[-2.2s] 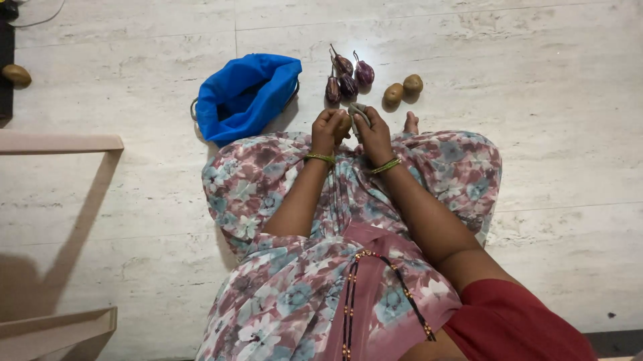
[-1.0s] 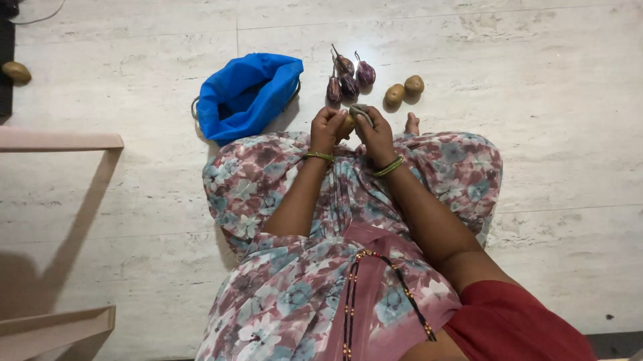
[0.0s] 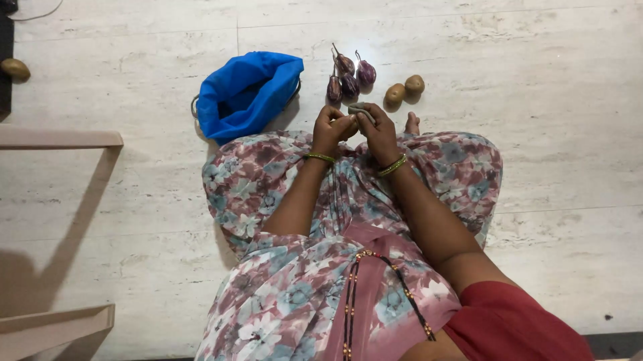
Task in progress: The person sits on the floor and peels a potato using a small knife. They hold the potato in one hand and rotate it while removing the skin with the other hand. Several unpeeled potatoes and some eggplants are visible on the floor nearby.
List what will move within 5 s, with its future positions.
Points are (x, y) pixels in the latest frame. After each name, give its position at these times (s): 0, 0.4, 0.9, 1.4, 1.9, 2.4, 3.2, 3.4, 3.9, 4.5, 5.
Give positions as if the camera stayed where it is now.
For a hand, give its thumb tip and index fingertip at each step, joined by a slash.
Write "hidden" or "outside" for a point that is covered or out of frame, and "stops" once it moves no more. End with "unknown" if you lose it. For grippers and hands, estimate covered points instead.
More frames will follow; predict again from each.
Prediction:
brown potato: (348, 127) (348, 123) (347, 128) (347, 122) (339, 117) (338, 118) (330, 112) (343, 118) (328, 113) (329, 113) (342, 119)
small grey peeling tool: (362, 112) (358, 117) (361, 113) (357, 121) (357, 119) (354, 119) (345, 125) (358, 113) (337, 130) (346, 122) (357, 115)
left hand: (350, 117)/(341, 117) (344, 114)/(340, 115) (351, 116)/(342, 116) (341, 111)/(339, 113) (324, 104)/(335, 103) (324, 108)/(334, 104) (318, 107)/(323, 99) (335, 110)/(340, 104) (317, 106)/(321, 103) (317, 106)/(322, 101) (333, 110)/(339, 107)
right hand: (359, 115)/(355, 107) (360, 118)/(354, 113) (360, 115)/(355, 109) (360, 118)/(351, 115) (354, 121)/(358, 117) (351, 126)/(361, 114) (343, 132)/(350, 127) (359, 117)/(362, 110) (337, 137)/(342, 130) (344, 126)/(349, 116) (355, 119)/(361, 110)

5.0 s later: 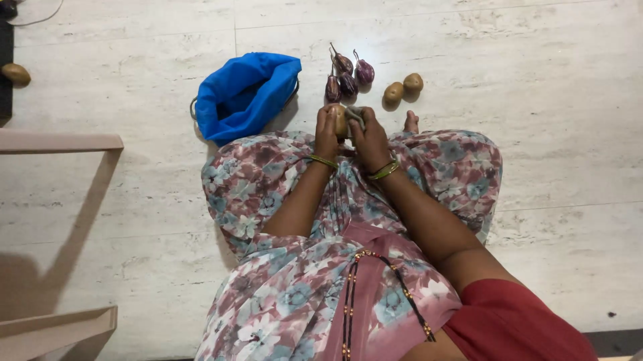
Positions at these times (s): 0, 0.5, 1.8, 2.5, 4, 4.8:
brown potato: (340, 120) (345, 127) (331, 118) (329, 119) (340, 128) (324, 119)
small grey peeling tool: (355, 116) (358, 115) (338, 131) (335, 132) (354, 115) (332, 134)
left hand: (331, 112)/(337, 108) (338, 113)/(344, 112) (319, 110)/(330, 108) (319, 110)/(326, 108) (328, 108)/(342, 116) (312, 105)/(319, 107)
right hand: (353, 120)/(358, 111) (356, 117)/(358, 107) (338, 135)/(338, 123) (336, 139)/(335, 126) (354, 120)/(353, 111) (337, 143)/(332, 126)

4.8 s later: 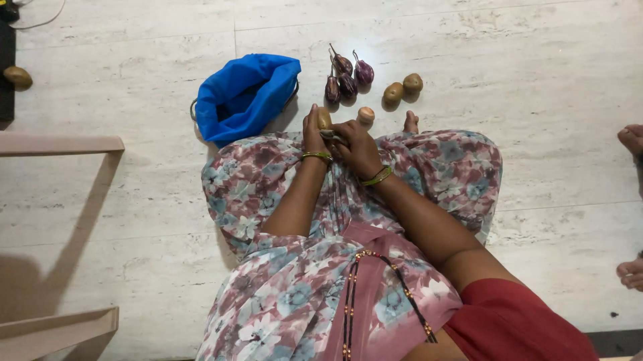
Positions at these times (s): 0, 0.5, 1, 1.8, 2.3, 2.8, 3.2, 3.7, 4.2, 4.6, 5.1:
brown potato: (323, 119) (337, 125) (327, 119) (333, 120) (327, 117) (336, 120) (329, 118) (339, 125) (324, 119) (340, 125) (327, 119)
small grey peeling tool: (332, 134) (352, 116) (333, 134) (344, 124) (335, 128) (351, 119) (330, 134) (353, 117) (338, 129) (358, 113) (338, 130)
left hand: (311, 106)/(319, 108) (327, 110)/(337, 112) (317, 109)/(323, 109) (327, 110)/(330, 110) (311, 111)/(323, 111) (326, 107)/(334, 113) (311, 109)/(329, 112) (331, 110)/(337, 114) (309, 110)/(316, 111) (332, 111)/(339, 112) (316, 110)/(320, 111)
right hand: (337, 143)/(332, 127) (349, 120)/(347, 107) (336, 141)/(333, 126) (344, 129)/(345, 119) (341, 136)/(337, 123) (348, 124)/(347, 114) (330, 140)/(330, 127) (350, 122)/(349, 111) (336, 135)/(334, 123) (353, 118)/(351, 106) (336, 136)/(335, 126)

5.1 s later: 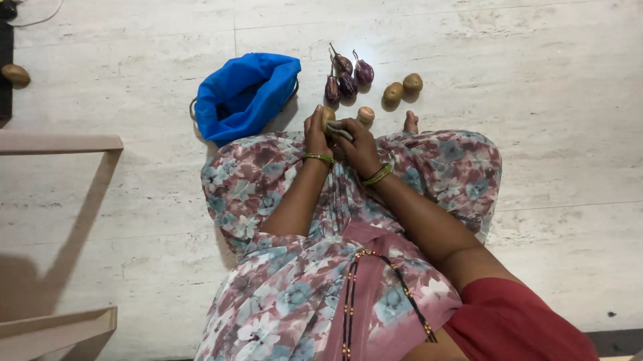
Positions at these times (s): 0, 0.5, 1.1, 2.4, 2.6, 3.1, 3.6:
brown potato: (328, 118) (344, 127) (336, 116) (342, 126) (333, 118) (343, 127) (329, 120)
small grey peeling tool: (339, 129) (358, 113) (341, 125) (358, 115) (342, 128) (359, 112) (336, 133)
left hand: (316, 109)/(321, 110) (340, 111)/(349, 115) (329, 108)/(337, 109) (336, 113)/(342, 113) (325, 109)/(330, 110) (336, 112)/(343, 111) (320, 110)/(325, 109)
right hand: (337, 135)/(335, 125) (354, 118)/(352, 106) (346, 134)/(345, 119) (352, 119)/(352, 113) (341, 134)/(341, 124) (354, 117)/(353, 107) (337, 138)/(336, 128)

